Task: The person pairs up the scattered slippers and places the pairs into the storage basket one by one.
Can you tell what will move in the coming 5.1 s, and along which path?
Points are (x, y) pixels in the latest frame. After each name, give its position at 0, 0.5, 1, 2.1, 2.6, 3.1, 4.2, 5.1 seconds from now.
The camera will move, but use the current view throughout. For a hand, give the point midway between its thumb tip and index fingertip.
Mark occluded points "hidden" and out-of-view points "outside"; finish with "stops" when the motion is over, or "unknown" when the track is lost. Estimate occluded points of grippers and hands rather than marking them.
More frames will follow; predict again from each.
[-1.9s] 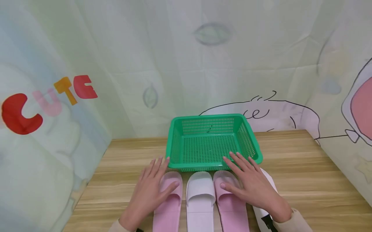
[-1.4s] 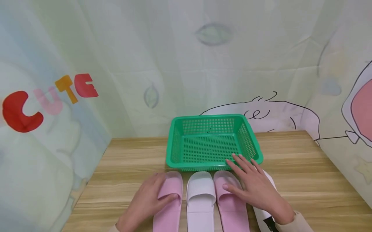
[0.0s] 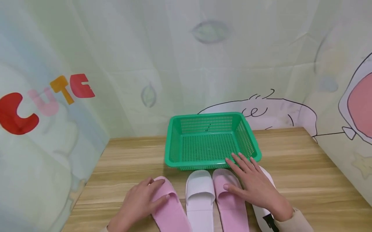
left hand: (161, 188) (161, 190) (164, 202) (163, 208) stops

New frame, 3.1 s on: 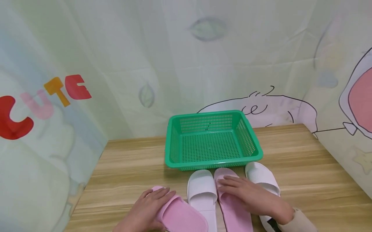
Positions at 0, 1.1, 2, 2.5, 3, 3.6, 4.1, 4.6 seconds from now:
pink slipper: (177, 213) (177, 212) (177, 212) (177, 212) (177, 213) (180, 213) (186, 200) (188, 195)
pink slipper: (234, 204) (236, 205) (234, 204) (231, 206) (222, 206) (223, 200) (227, 192) (227, 190)
left hand: (166, 210) (166, 210) (166, 210) (166, 211) (166, 209) (169, 206) (176, 195) (183, 190)
right hand: (220, 190) (221, 189) (230, 189) (226, 194) (223, 199) (226, 194) (230, 187) (229, 185)

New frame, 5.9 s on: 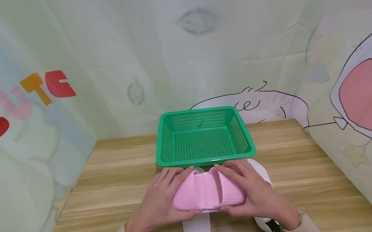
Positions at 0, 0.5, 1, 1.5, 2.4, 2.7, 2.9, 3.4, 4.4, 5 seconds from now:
pink slipper: (195, 193) (197, 192) (199, 191) (199, 191) (205, 180) (210, 174) (210, 171) (211, 170) (210, 152) (201, 138)
pink slipper: (217, 189) (216, 189) (216, 189) (217, 189) (224, 180) (227, 175) (227, 172) (228, 171) (225, 153) (215, 138)
left hand: (190, 188) (194, 188) (198, 188) (199, 187) (180, 172) (170, 171) (170, 172) (172, 175) (170, 174) (169, 173)
right hand: (210, 186) (207, 186) (205, 185) (206, 190) (217, 182) (222, 177) (222, 175) (222, 173) (222, 155) (212, 140)

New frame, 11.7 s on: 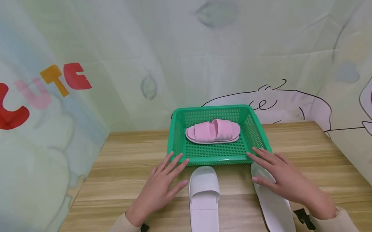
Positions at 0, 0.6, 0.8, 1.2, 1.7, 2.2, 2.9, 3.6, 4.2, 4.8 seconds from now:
white slipper: (205, 202) (205, 202) (205, 202) (205, 202) (205, 202) (198, 209) (201, 210) (198, 201) stops

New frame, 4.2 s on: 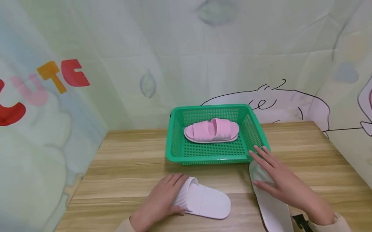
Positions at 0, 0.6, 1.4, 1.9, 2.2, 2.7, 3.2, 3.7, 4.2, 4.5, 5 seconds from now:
white slipper: (197, 199) (197, 198) (198, 197) (198, 197) (198, 197) (198, 197) (201, 193) (204, 195) stops
white slipper: (270, 198) (271, 197) (267, 199) (265, 202) (264, 201) (264, 202) (262, 205) (256, 200) (244, 195) (238, 196) (232, 197)
left hand: (180, 192) (180, 192) (181, 192) (181, 192) (181, 192) (181, 191) (184, 190) (189, 192) (194, 192) (196, 193) (199, 195)
right hand: (243, 166) (252, 176) (256, 175) (262, 188) (262, 191) (261, 190) (260, 195) (254, 194) (245, 191) (240, 191) (233, 192)

